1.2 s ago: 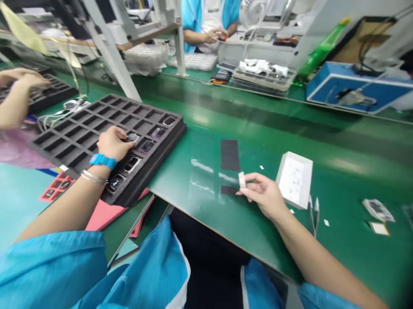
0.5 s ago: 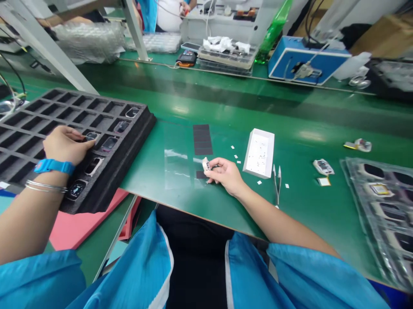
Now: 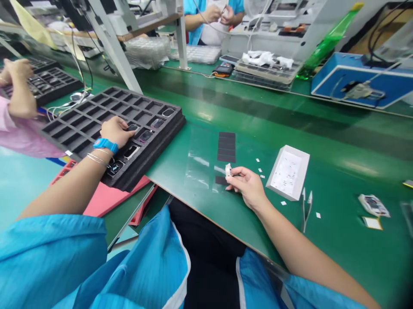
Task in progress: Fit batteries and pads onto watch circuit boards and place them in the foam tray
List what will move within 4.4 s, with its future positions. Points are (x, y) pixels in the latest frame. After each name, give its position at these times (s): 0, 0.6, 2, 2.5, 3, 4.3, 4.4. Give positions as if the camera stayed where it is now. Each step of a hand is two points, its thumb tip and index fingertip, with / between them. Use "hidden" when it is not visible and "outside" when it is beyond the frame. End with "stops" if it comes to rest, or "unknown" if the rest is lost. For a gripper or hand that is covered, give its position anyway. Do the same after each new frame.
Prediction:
white watch body with battery: (229, 172) (240, 164) (238, 157) (236, 156) (233, 147) (235, 152) (233, 153)
left hand: (135, 132)/(126, 129) (190, 143)/(190, 129) (239, 169)/(239, 150) (240, 168)/(238, 151) (235, 155)/(238, 143) (236, 153)/(242, 145) (233, 155)/(239, 149)
right hand: (225, 177)/(231, 174) (231, 172)/(240, 166) (243, 163)/(237, 162) (240, 165)/(236, 164) (292, 166)/(284, 164) (236, 167)/(238, 163) (239, 165)/(243, 161)

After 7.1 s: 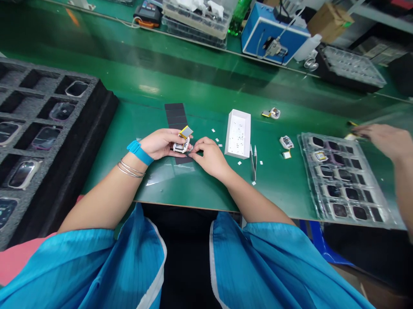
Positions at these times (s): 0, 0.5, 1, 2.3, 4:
white watch body with battery: (181, 145) (183, 145) (187, 150) (190, 142) (45, 82)
white watch body with battery: (275, 113) (275, 113) (275, 113) (275, 113) (251, 111)
left hand: (187, 142)/(191, 137) (190, 142)/(193, 137) (194, 146)/(198, 140) (193, 141)/(199, 132) (168, 108)/(165, 101)
right hand: (190, 154)/(191, 156) (199, 145)/(201, 148) (193, 149)/(200, 144) (194, 146)/(191, 146) (242, 103)/(258, 103)

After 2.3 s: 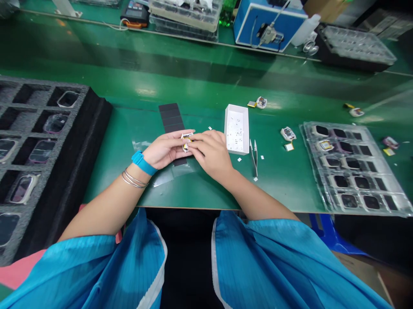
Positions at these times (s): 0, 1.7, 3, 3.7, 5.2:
white watch body with battery: (187, 143) (39, 96) stops
white watch body with battery: (261, 102) (248, 105) (196, 133) (197, 134) (203, 139)
left hand: (189, 142)/(195, 132) (161, 111)/(157, 104) (200, 150)/(195, 124) (197, 143)/(193, 120) (204, 149)/(195, 131)
right hand: (190, 146)/(188, 147) (238, 98)/(255, 96) (201, 140)/(195, 144) (224, 129)/(217, 133) (205, 134)/(200, 137)

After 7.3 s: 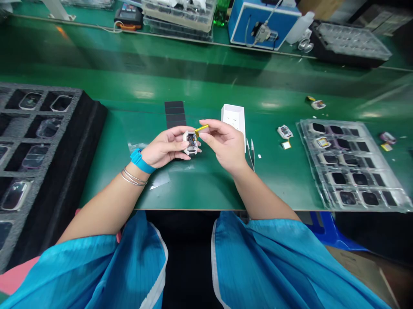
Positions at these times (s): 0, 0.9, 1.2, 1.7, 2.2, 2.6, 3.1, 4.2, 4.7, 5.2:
white watch body with battery: (191, 142) (169, 144) (171, 144) (173, 147) (179, 151) (179, 150) (184, 147) (180, 141) (8, 162) (7, 128)
white watch body with battery: (285, 132) (285, 132) (285, 132) (285, 132) (285, 132) (285, 132) (285, 132) (285, 132) (296, 119) (307, 106)
left hand: (190, 145)/(195, 131) (173, 138)/(175, 135) (175, 140)/(176, 137) (179, 142)/(178, 140) (187, 146)/(184, 143) (187, 147)/(184, 142) (190, 151)/(189, 139) (191, 143)/(192, 133) (35, 169)/outside (45, 129)/(26, 127)
right hand: (199, 135)/(198, 124) (183, 154)/(181, 155) (183, 152)/(182, 154) (185, 148)/(187, 152) (181, 150)/(191, 145) (184, 149)/(190, 147) (189, 137)/(191, 139) (182, 149)/(179, 128) unknown

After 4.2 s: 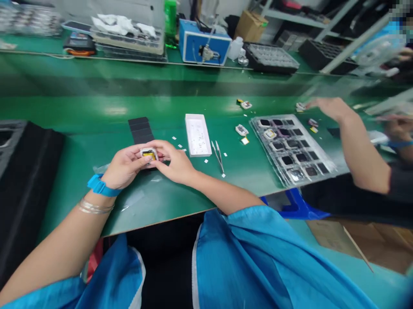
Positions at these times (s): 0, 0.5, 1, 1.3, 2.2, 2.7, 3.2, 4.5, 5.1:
white watch body with battery: (148, 155) outside outside outside stops
white watch body with battery: (241, 130) (248, 119) (253, 109) (173, 135) (154, 152) (165, 150) (162, 147) (142, 148) (160, 164)
left hand: (158, 156)/(160, 146) outside outside (137, 175)/(125, 140) (156, 162)/(149, 144) (155, 163)/(153, 144) (146, 161)/(149, 141) (139, 155)/(132, 141) (154, 168)/(158, 156)

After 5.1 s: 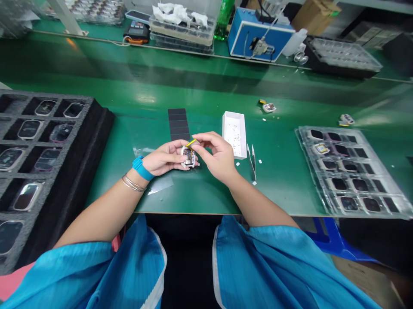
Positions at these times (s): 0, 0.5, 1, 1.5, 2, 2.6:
white watch body with battery: (188, 156) (171, 146) (170, 149) (169, 150) (176, 153) (180, 156)
left hand: (189, 160)/(193, 148) (178, 144)/(178, 140) (176, 146)/(175, 143) (175, 145)/(176, 143) (183, 148)/(182, 145) (187, 151)/(186, 149)
right hand: (193, 146)/(190, 140) (187, 148)/(184, 146) (181, 158)/(182, 160) (180, 158)/(180, 161) (183, 154)/(188, 155) (183, 155)/(190, 152)

